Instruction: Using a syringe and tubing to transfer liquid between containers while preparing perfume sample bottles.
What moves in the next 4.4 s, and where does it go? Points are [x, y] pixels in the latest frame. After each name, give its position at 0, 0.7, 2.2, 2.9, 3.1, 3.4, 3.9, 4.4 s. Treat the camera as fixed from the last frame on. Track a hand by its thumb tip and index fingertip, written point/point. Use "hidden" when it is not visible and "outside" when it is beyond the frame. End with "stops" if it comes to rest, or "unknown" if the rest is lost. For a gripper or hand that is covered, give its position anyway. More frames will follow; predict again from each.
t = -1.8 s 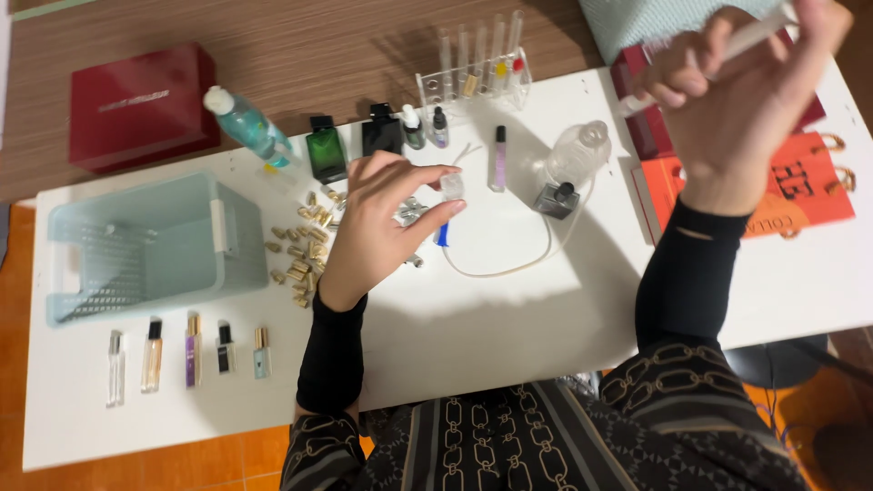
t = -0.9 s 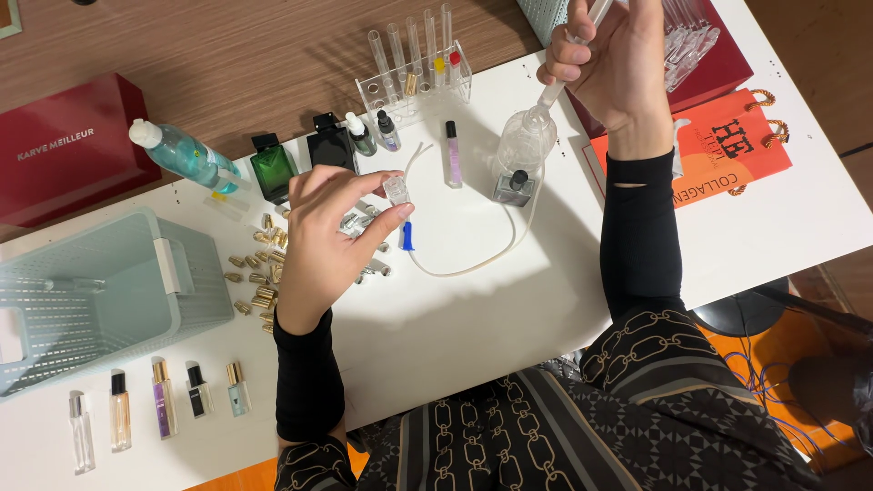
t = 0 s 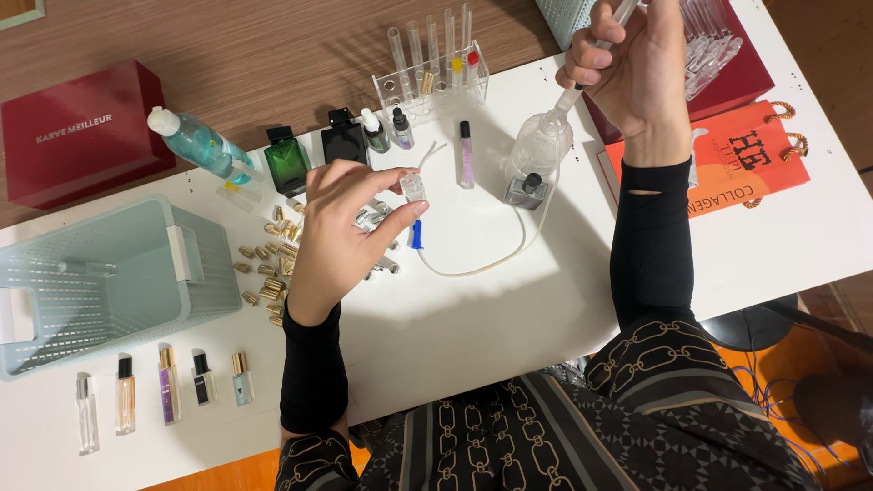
clear plastic syringe: [592, 61] [565, 111] [485, 126] [466, 143] [465, 145] [442, 145] [474, 105] [537, 78]
small clear glass vial: [412, 187] [414, 198] [421, 199] [418, 205] [417, 206] [416, 202] [420, 202] [436, 223]
left hand: [422, 210]/[407, 179] [433, 217]/[417, 187] [440, 220]/[427, 188] [438, 223]/[426, 191] [439, 225]/[425, 192] [436, 222]/[419, 193] [436, 215]/[426, 195] [447, 234]/[442, 216]
right hand: outside/[631, 57] [691, 41]/[609, 123] [528, 55]/[529, 124] [494, 78]/[492, 100] [486, 85]/[490, 93] [472, 91]/[456, 92] [469, 107]/[490, 46] [547, 66]/[586, 22]

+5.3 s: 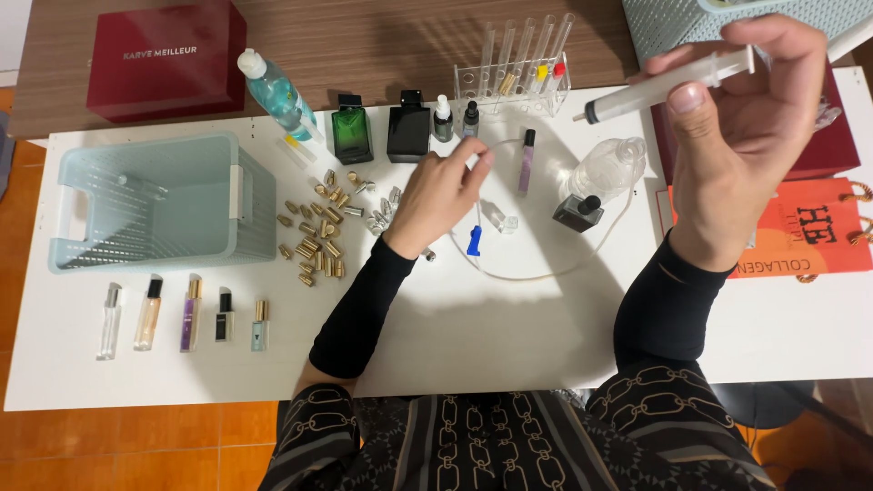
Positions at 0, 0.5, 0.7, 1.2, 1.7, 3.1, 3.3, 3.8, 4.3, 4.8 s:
clear plastic syringe: [662, 89] [614, 111] [582, 107] [522, 152] [509, 166] [694, 120] [706, 113] [722, 100] [525, 159] [490, 171]
clear tube with blue connector: [479, 191] [435, 183] [426, 183] [413, 189] [417, 190] [535, 92] [545, 77] [557, 49] [407, 123] [391, 111]
left hand: [486, 168]/[484, 159] [452, 146]/[449, 137] [441, 144]/[444, 129] [441, 148]/[440, 136] [441, 151]/[438, 150] [472, 164]/[483, 187] [472, 169]/[489, 168] [473, 192]/[448, 161] [502, 192]/[524, 136] [459, 155]/[504, 153]
right hand: [673, 90]/[726, 57] [625, 115]/[672, 88] [592, 132]/[633, 111] [510, 169]/[522, 135] [499, 180]/[500, 144] [676, 116]/[690, 97] [691, 113]/[703, 89] [720, 98]/[720, 80] [544, 177]/[564, 133] [510, 207]/[502, 213]

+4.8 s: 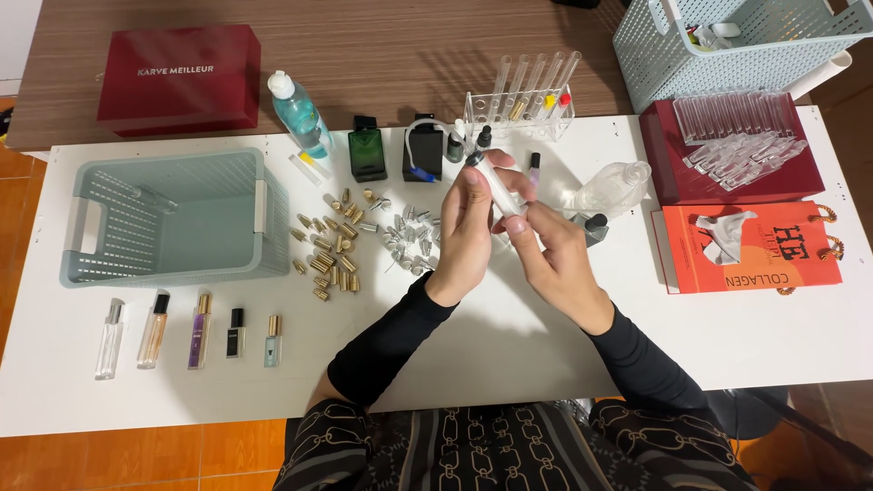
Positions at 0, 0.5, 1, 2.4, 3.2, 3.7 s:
clear plastic syringe: [494, 185] [477, 201] [478, 213] [753, 172] [644, 182] [620, 162]
clear tube with blue connector: [415, 125] [420, 120] [414, 110] [605, 99] [481, 267] [476, 252]
left hand: [468, 169]/[508, 169] [442, 159]/[475, 185] [433, 151]/[468, 178] [522, 246]/[555, 214] [517, 221]/[518, 215] [517, 212]/[510, 204]
right hand: [512, 220]/[502, 226] [497, 247]/[499, 252] [501, 276]/[505, 285] [837, 246]/[784, 138] [640, 187]/[636, 176] [762, 135]/[651, 197]

